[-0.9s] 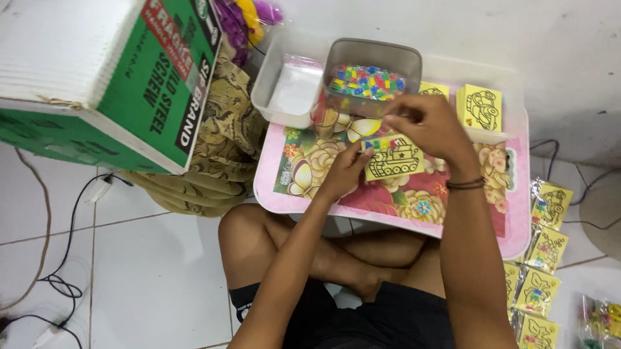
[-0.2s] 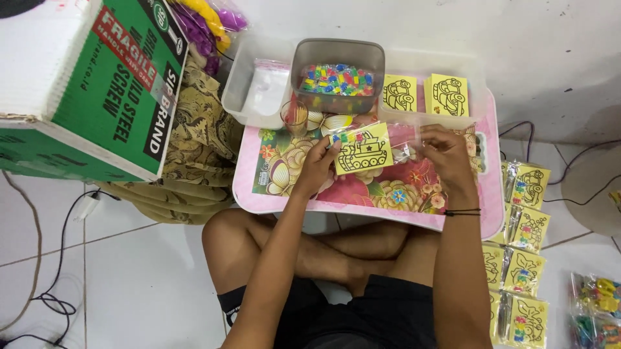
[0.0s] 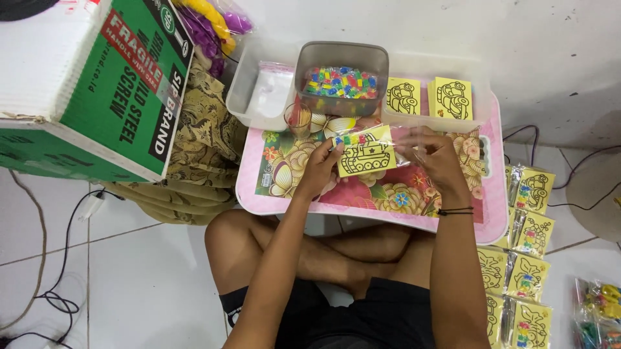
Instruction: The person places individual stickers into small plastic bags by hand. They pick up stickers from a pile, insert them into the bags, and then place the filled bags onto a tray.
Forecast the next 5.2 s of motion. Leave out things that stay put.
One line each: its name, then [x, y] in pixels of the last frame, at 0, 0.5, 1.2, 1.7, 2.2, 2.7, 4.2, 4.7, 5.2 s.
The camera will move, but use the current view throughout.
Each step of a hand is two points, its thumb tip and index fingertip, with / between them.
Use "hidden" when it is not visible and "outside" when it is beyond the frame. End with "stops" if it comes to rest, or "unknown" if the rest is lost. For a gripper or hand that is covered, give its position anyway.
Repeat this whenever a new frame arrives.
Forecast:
clear plastic bag with yellow tank sticker card: [367, 151] [366, 148] [381, 150] [369, 180] [367, 180] [366, 182] [370, 178] [369, 171] [368, 177]
left hand: [341, 146]/[349, 142] [339, 146]/[347, 140] [351, 153]/[358, 150] [353, 161]/[353, 147] [353, 160]/[354, 143] [349, 158]/[341, 126] [351, 160]/[346, 154] [349, 155]/[342, 151] [349, 155]/[346, 148]
right hand: [396, 149]/[398, 140] [408, 132]/[403, 133] [397, 141]/[417, 115] [378, 165]/[390, 131] [382, 159]/[396, 131] [388, 160]/[389, 146] [384, 162]/[392, 145] [388, 172]/[394, 140] [392, 160]/[396, 140]

